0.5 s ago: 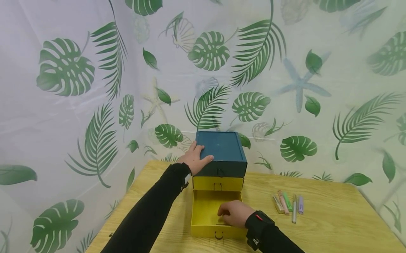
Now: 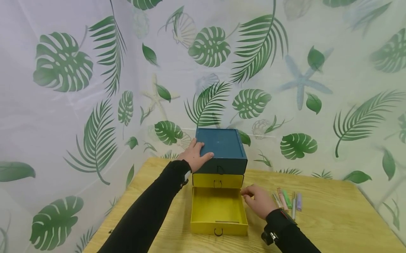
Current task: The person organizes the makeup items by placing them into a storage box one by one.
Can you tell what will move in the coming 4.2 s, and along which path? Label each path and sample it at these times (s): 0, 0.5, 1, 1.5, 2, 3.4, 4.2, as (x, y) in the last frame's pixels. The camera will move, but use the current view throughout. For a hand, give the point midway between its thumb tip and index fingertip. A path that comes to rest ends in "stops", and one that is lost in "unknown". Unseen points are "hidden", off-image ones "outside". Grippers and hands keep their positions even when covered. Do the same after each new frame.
short silver lipstick with clear cap: (277, 200) (272, 202) (267, 204) (262, 206) (252, 203) (222, 217) (223, 219)
right hand: (246, 189) (267, 192) (267, 195) (262, 199) (251, 195) (226, 209) (227, 205)

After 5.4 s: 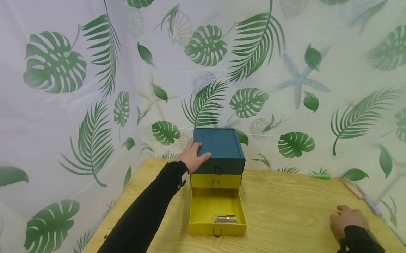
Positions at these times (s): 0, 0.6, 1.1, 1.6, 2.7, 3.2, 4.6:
long silver makeup pen: hidden hidden (305, 214) (264, 201) (222, 206) (219, 213) (221, 214)

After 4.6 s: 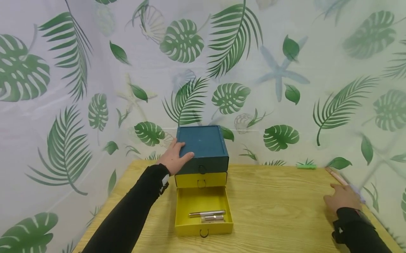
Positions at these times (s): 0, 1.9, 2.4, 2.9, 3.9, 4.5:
purple makeup tube: (358, 196) (351, 187) hidden hidden (223, 199) (207, 209)
right hand: (324, 184) (343, 191) unknown

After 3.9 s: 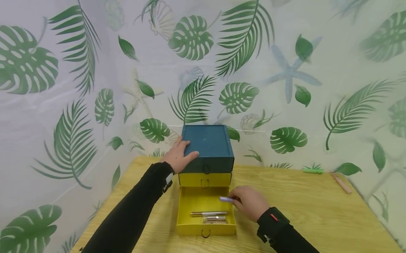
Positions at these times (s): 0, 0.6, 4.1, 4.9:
purple makeup tube: (228, 200) (211, 209) stops
pink lip gloss tube: (342, 183) (342, 183) (312, 193) (269, 196)
right hand: (234, 194) (219, 200) (313, 190) (270, 191)

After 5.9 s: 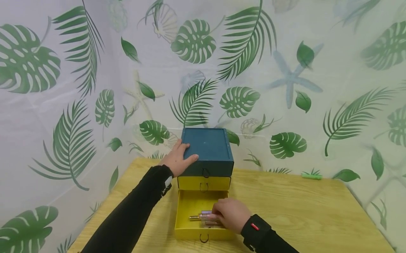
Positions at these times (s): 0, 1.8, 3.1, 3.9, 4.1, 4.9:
green makeup tube: (312, 176) (306, 176) hidden (229, 199) (216, 204) (211, 216)
right hand: (219, 210) (302, 175) unknown

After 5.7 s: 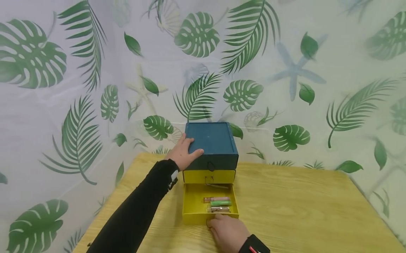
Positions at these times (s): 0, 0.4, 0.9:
yellow bottom drawer: (210, 204) (208, 198) (209, 193)
right hand: (214, 221) (213, 213) (213, 203)

